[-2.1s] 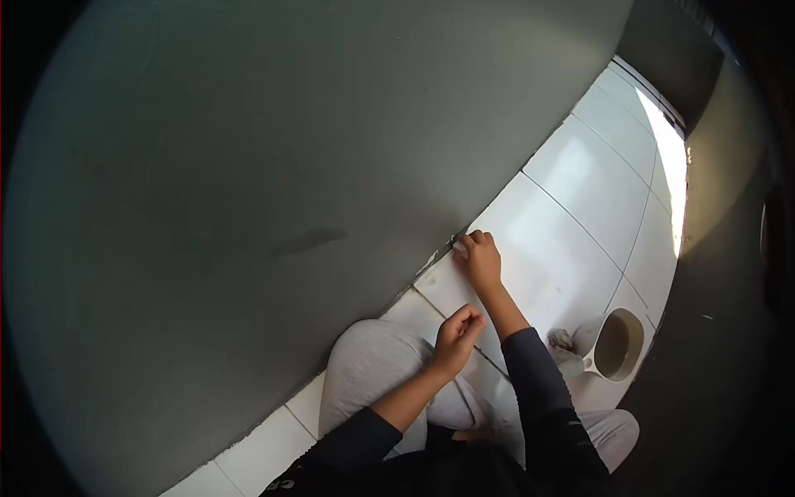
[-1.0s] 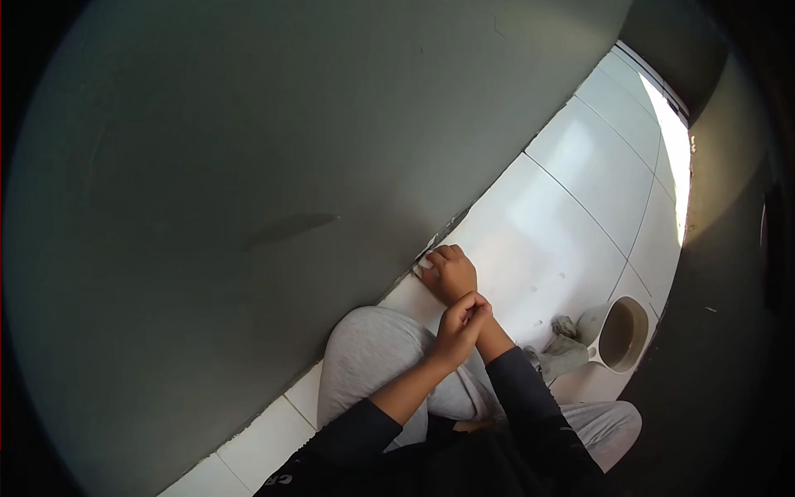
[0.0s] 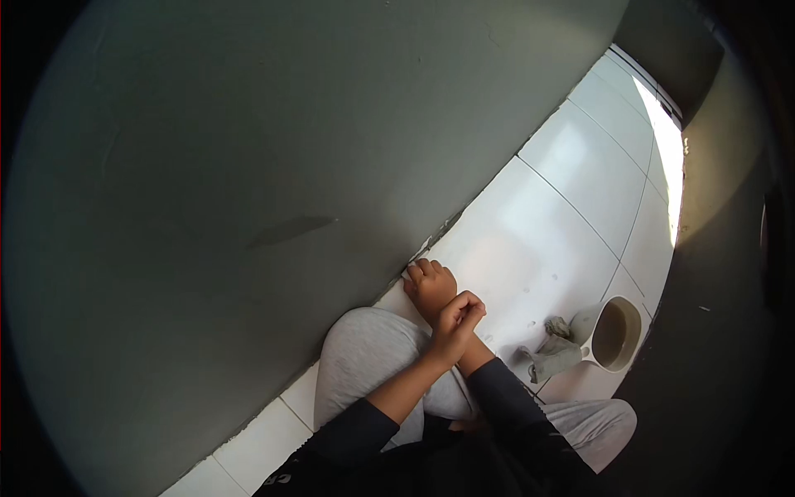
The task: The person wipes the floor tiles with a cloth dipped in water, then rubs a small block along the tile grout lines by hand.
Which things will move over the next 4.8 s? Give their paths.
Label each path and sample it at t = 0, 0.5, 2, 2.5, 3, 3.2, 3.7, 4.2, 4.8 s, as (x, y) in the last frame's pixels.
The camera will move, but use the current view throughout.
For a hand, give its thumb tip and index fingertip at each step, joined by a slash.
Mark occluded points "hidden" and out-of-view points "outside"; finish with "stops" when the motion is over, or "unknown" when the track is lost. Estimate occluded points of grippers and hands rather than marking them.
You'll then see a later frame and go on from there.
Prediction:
small white block: (406, 275) (415, 265) (453, 235) (417, 281) (483, 337) (490, 345) stops
gray-green wiping cloth: (556, 327) (556, 327) (556, 327) (556, 327) (556, 327) (556, 327) (570, 314) (615, 296) (602, 314)
left hand: (481, 304)/(484, 312) (482, 305)/(484, 313) (485, 306)/(484, 316) (475, 302)/(475, 310) (486, 321)/(488, 325) (492, 343)/(491, 345) (503, 369)/(502, 369) (503, 358)/(502, 358) (582, 380)/(581, 380)
right hand: (413, 280)/(415, 268) (415, 274)/(419, 263) (448, 243)/(454, 232) (413, 293)/(417, 273) (488, 352)/(483, 343) (505, 361)/(510, 348) (552, 313)/(550, 306) (604, 301)/(615, 286) (586, 332)/(584, 319)

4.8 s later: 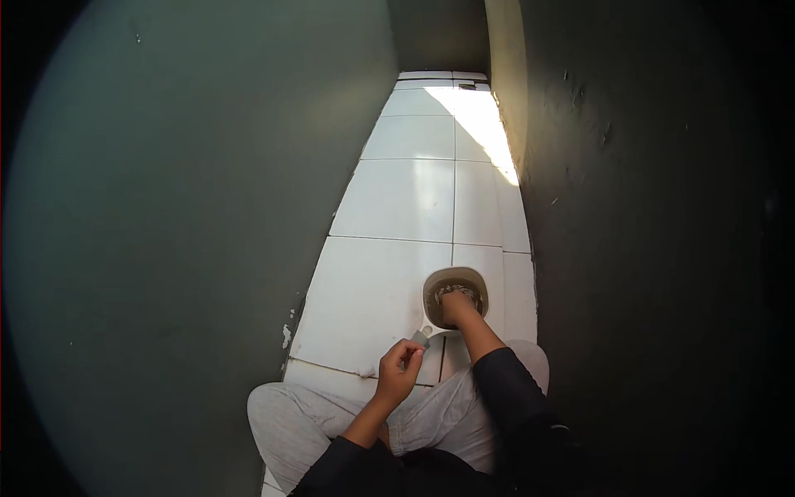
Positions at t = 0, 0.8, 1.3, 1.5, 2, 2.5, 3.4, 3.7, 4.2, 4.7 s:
gray-green wiping cloth: (453, 292) (447, 288) (448, 284) (448, 285) (350, 344) (346, 344) (341, 331) (358, 321) (372, 317) (358, 267)
left hand: (418, 351)/(420, 352) (416, 353)/(419, 354) (385, 359)/(387, 360) (368, 362)/(370, 360) (352, 347)/(347, 332) (336, 346)/(337, 342) (328, 349)/(328, 342) (338, 340)/(332, 335) (336, 355)/(324, 341) (342, 357)/(332, 340)
right hand: (448, 315)/(443, 306) (429, 292)/(449, 288) (433, 288)/(445, 300) (443, 278)/(450, 290) (361, 348)/(343, 329) (351, 328)/(347, 325) (358, 279)/(356, 275) (364, 263)/(358, 249) (337, 311)/(349, 286) (336, 251)/(344, 231)

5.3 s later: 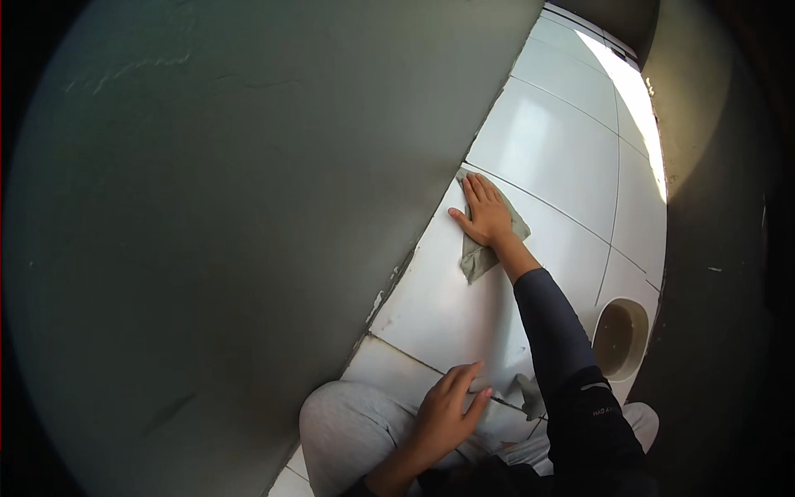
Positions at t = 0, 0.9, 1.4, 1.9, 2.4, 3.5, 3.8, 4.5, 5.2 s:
gray-green wiping cloth: (482, 266) (437, 326) (430, 348) (420, 351) (404, 338) (598, 323) (607, 324) (594, 326) (600, 328)
left hand: (486, 389)/(478, 364) (486, 402)/(480, 381) (489, 411)/(487, 390) (492, 411)/(493, 389) (461, 410)/(465, 396) (554, 405)/(554, 384) stops

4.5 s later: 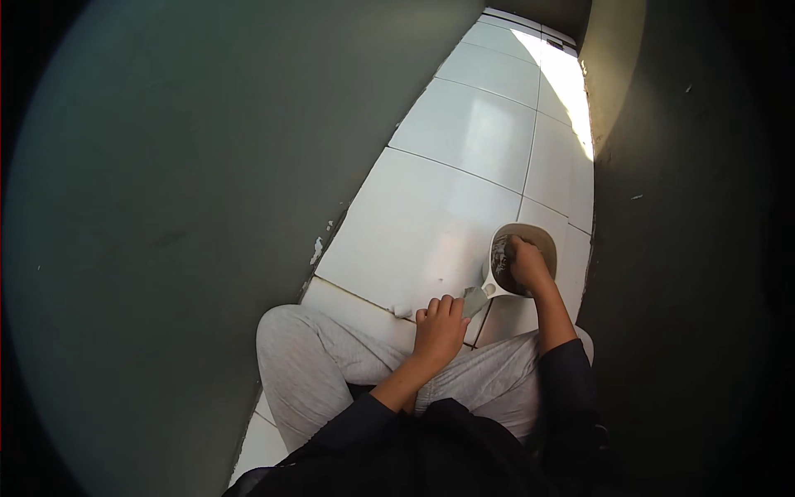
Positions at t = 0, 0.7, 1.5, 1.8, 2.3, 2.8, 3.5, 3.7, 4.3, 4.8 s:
gray-green wiping cloth: (504, 256) (511, 257) (510, 247) (515, 242) (459, 211) (382, 198) (454, 277) (438, 309) (443, 293) (445, 305)
white water scoop with gray-covered handle: (520, 261) (520, 261) (522, 261) (519, 259) (451, 229) (392, 215) stops
left hand: (466, 322)/(461, 302) (470, 321)/(461, 302) (489, 304)/(471, 300) (490, 301)/(468, 298) (423, 277)/(400, 275) (373, 266)/(354, 266) (389, 274)/(367, 242) (441, 316)/(428, 289) (420, 307)/(414, 295) (427, 329)/(421, 311)
right hand: (517, 261)/(509, 244) (515, 264)/(504, 246) (497, 243)/(511, 251) (507, 235)/(512, 247) (447, 198)/(452, 215) (370, 195)/(377, 202) (461, 284)/(451, 265) (443, 306)/(437, 286) (465, 281)/(465, 283) (458, 279)/(458, 263)

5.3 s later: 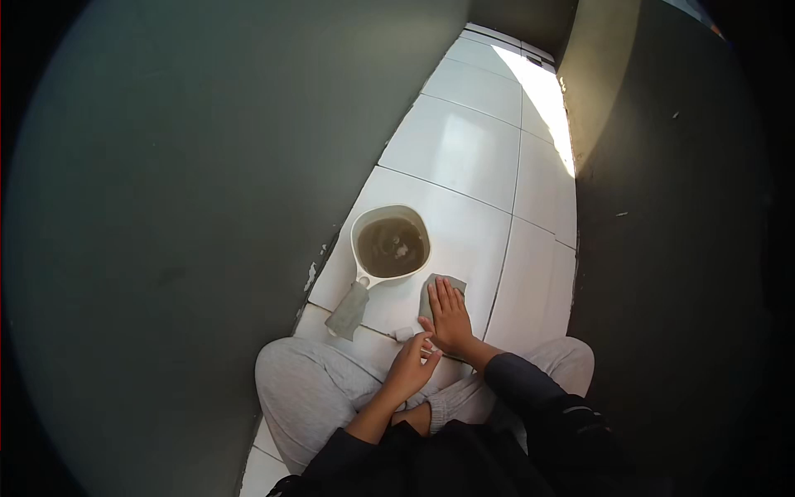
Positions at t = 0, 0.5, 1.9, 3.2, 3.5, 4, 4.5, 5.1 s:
small white block: (404, 334) (404, 334) hidden (408, 319) (438, 329) (457, 340) (457, 343) (472, 333)
gray-green wiping cloth: (442, 299) (444, 218) (440, 324) (338, 297) (446, 324) (522, 222) (500, 336) (550, 217)
left hand: (440, 354)/(432, 334) (445, 348)/(440, 328) (415, 348)/(409, 326) (412, 331)/(401, 308) (439, 344)/(433, 318) (456, 353)/(455, 329) (455, 355)/(456, 333) (470, 345)/(472, 323)
right hand: (421, 319)/(432, 285) (428, 224)/(432, 201) (453, 352)/(430, 337) (362, 297)/(340, 291) (456, 356)/(434, 345) (513, 236)/(511, 214) (512, 357)/(491, 346) (542, 216)/(552, 207)

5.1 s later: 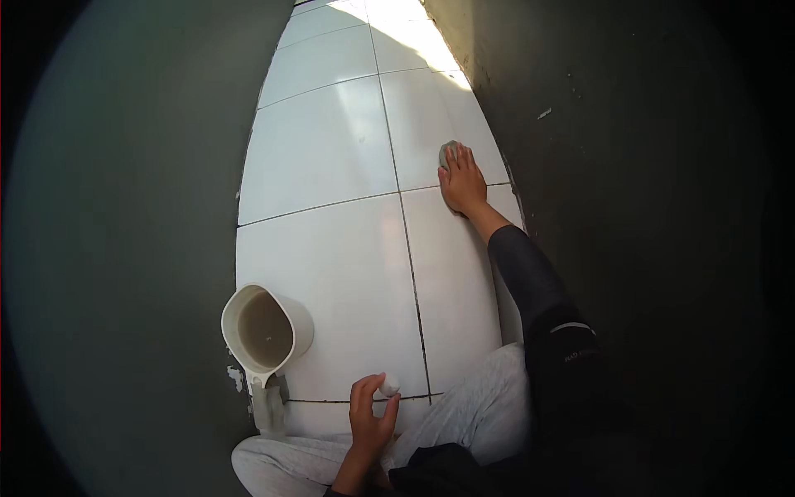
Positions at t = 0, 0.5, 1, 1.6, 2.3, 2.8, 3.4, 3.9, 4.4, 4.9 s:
small white block: (389, 385) (386, 394) (386, 416) (387, 405) (393, 422) (295, 469) (238, 481) (195, 452) (174, 460) outside
gray-green wiping cloth: (453, 162) (485, 194) (515, 300) (500, 229) (509, 268) (472, 281) (338, 320) (257, 442) (206, 471) outside
left hand: (396, 396)/(382, 376) (394, 404)/(382, 384) (394, 423)/(383, 406) (393, 413)/(383, 394) (395, 430)/(385, 416) (310, 475)/(283, 465) (255, 487)/(227, 477) (210, 465)/(176, 439) (192, 468)/(153, 449) outside
right hand: (441, 168)/(451, 148) (478, 203)/(478, 178) (503, 314)/(506, 289) (486, 244)/(495, 216) (495, 289)/(496, 260) (525, 363)/(523, 343) (372, 302)/(329, 277) (242, 428)/(242, 408) (180, 466)/(184, 435) outside

